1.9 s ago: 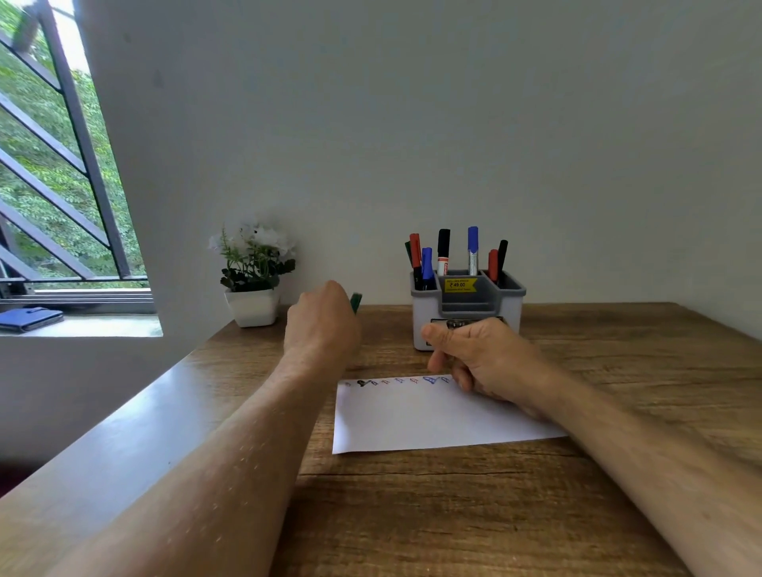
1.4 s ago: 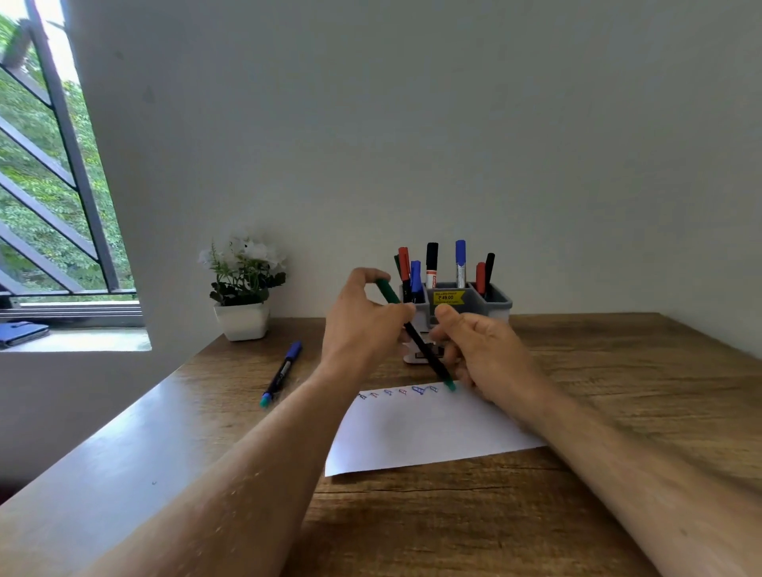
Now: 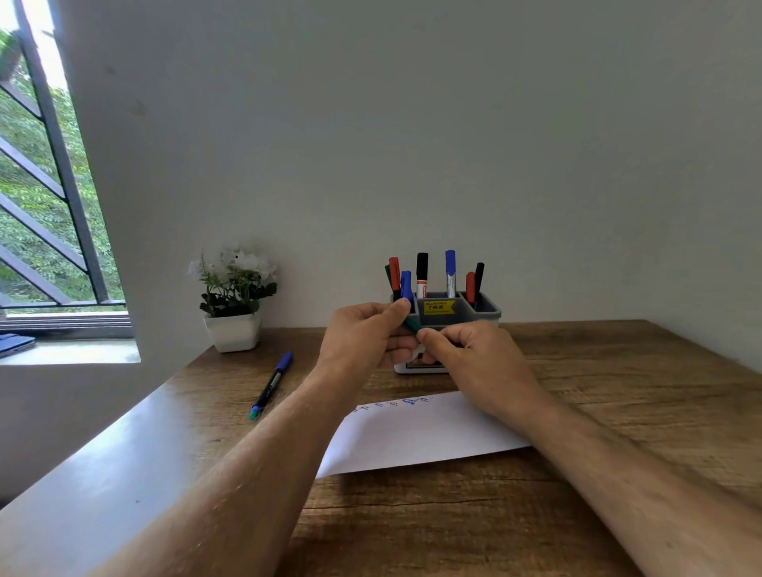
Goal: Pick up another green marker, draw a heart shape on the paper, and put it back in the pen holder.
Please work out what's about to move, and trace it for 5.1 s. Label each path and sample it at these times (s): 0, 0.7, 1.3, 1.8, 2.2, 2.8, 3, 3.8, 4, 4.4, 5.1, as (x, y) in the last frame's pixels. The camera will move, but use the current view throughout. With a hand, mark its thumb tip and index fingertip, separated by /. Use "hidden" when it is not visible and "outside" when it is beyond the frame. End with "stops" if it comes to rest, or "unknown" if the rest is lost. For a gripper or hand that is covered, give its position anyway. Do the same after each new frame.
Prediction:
green marker with black barrel: (429, 337) (424, 331) (460, 318) (466, 353) (497, 344) (482, 346) (479, 347) (480, 344) (475, 346) (478, 346) (504, 328)
green marker cap: (411, 324) (405, 319) (381, 288) (383, 345) (397, 371) (403, 372) (407, 376) (409, 372) (408, 372) (408, 372) (396, 355)
left hand: (405, 300)/(412, 313) (395, 297)/(401, 305) (366, 300)/(391, 286) (412, 391)/(411, 375) (418, 420)/(418, 397) (423, 418)/(422, 399) (423, 415)/(425, 409) (422, 410)/(421, 406) (422, 411)/(419, 407) (421, 409)/(420, 406) (400, 351)/(401, 361)
right hand: (419, 328)/(415, 350) (417, 324)/(428, 362) (456, 303)/(435, 321) (465, 326)/(442, 320) (442, 335)/(440, 366) (435, 380)/(444, 384) (432, 378)/(448, 387) (434, 376)/(452, 384) (429, 373)/(445, 386) (433, 379)/(451, 388) (449, 347)/(456, 347)

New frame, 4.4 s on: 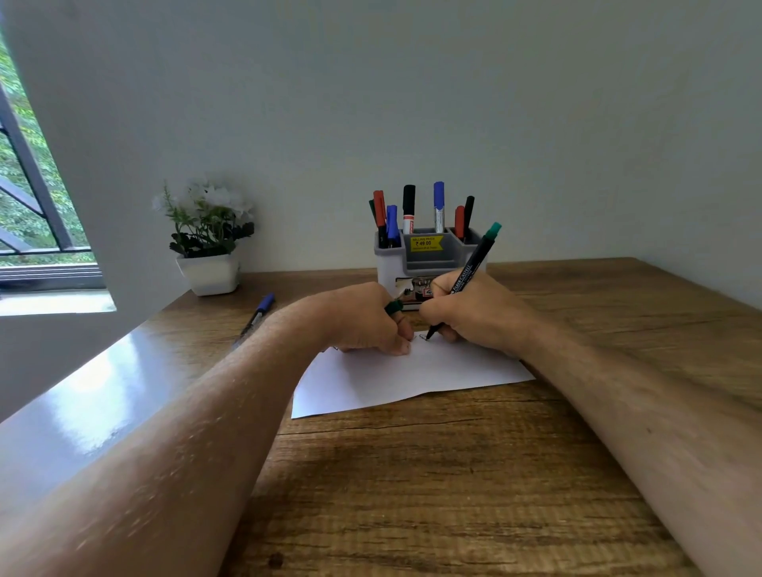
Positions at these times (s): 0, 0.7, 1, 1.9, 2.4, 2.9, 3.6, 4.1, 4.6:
green marker with black barrel: (466, 276) (493, 257) (485, 253) (481, 251) (466, 251) (437, 245) (411, 244) (451, 175) (473, 212)
green marker cap: (393, 307) (380, 287) (388, 258) (398, 262) (410, 259) (391, 244) (357, 230) (425, 139) (474, 200)
left hand: (407, 342)/(406, 340) (385, 283)/(386, 292) (370, 271)/(388, 267) (385, 267)/(400, 260) (398, 257)/(416, 251) (377, 238)/(374, 237) (383, 230)/(346, 215) (445, 156)/(420, 122) (482, 218)/(478, 172)
right hand: (418, 312)/(436, 319) (435, 279)/(443, 278) (445, 251)/(435, 252) (444, 244)/(435, 249) (427, 254)/(419, 247) (438, 237)/(434, 238) (411, 249)/(411, 276) (399, 313)/(416, 343) (408, 303)/(410, 325)

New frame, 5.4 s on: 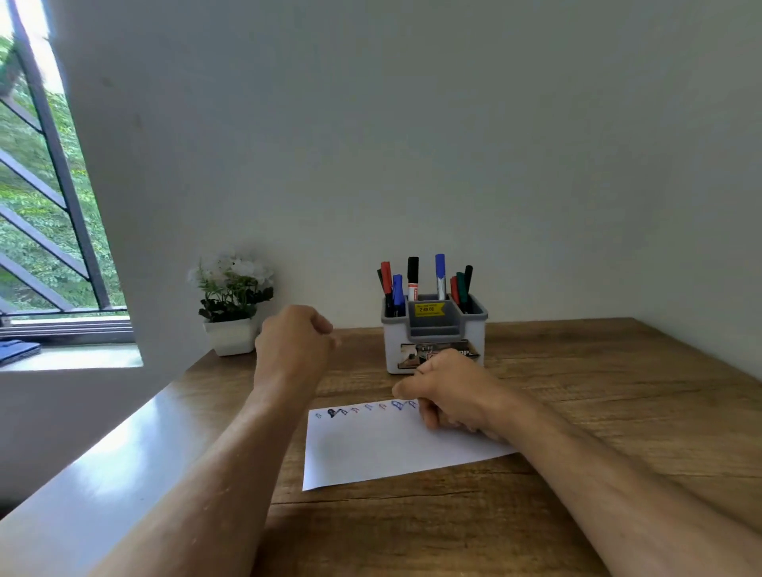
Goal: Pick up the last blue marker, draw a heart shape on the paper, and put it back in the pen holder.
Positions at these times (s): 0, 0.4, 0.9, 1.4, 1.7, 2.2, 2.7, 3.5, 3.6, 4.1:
blue marker with black barrel: hidden hidden hidden (340, 336) (382, 337) (418, 363) (429, 349) (445, 327) (447, 320) (452, 339)
blue marker cap: hidden hidden hidden (321, 290) (352, 324) (386, 337) (402, 333) (378, 297) (374, 289) (375, 310)
left hand: (336, 338)/(334, 330) (295, 355)/(288, 349) (289, 358)/(285, 359) (328, 312)/(324, 283) (356, 323)/(358, 320) (385, 325)/(377, 316) (392, 322)/(397, 321) (361, 300)/(362, 293) (360, 299)/(364, 292) (365, 324)/(393, 308)
right hand: (392, 385)/(411, 409) (390, 386)/(412, 411) (387, 388)/(408, 413) (395, 363)/(406, 396) (420, 336)/(405, 367) (403, 358)/(399, 347) (410, 337)/(404, 345) (438, 313)/(427, 332) (446, 303)/(425, 319) (440, 310)/(432, 290)

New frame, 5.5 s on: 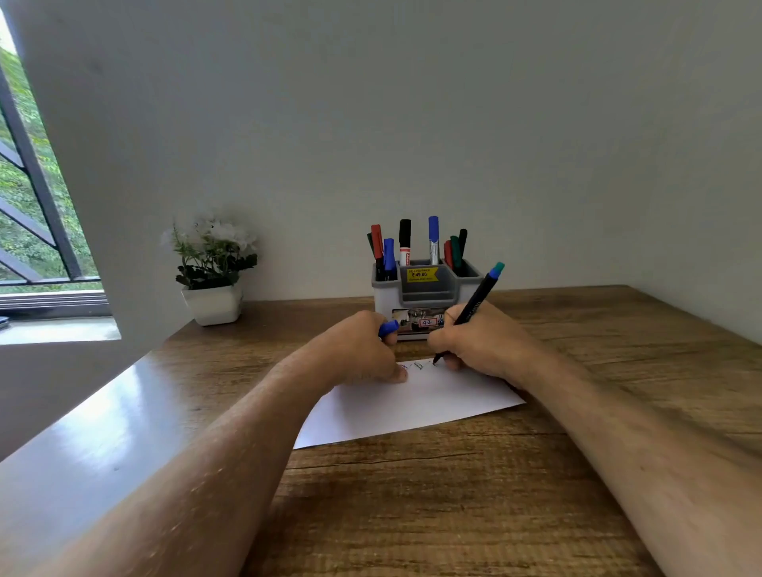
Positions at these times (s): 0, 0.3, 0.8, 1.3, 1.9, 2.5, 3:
blue marker with black barrel: (470, 308) (471, 308) (472, 307) (492, 289) (472, 295) (429, 290) (428, 266)
blue marker cap: (388, 328) (387, 329) (388, 329) (384, 315) (405, 315) (383, 289) (381, 254)
left hand: (407, 374)/(400, 349) (406, 374)/(399, 352) (406, 374)/(400, 351) (378, 312)/(407, 331) (391, 317)/(405, 327) (383, 282)/(381, 281) (388, 246)/(372, 237)
right hand: (425, 340)/(439, 349) (425, 339)/(438, 348) (428, 340)/(444, 346) (433, 302)/(441, 305) (430, 293)/(427, 297) (426, 276)/(418, 280) (413, 310)/(403, 338)

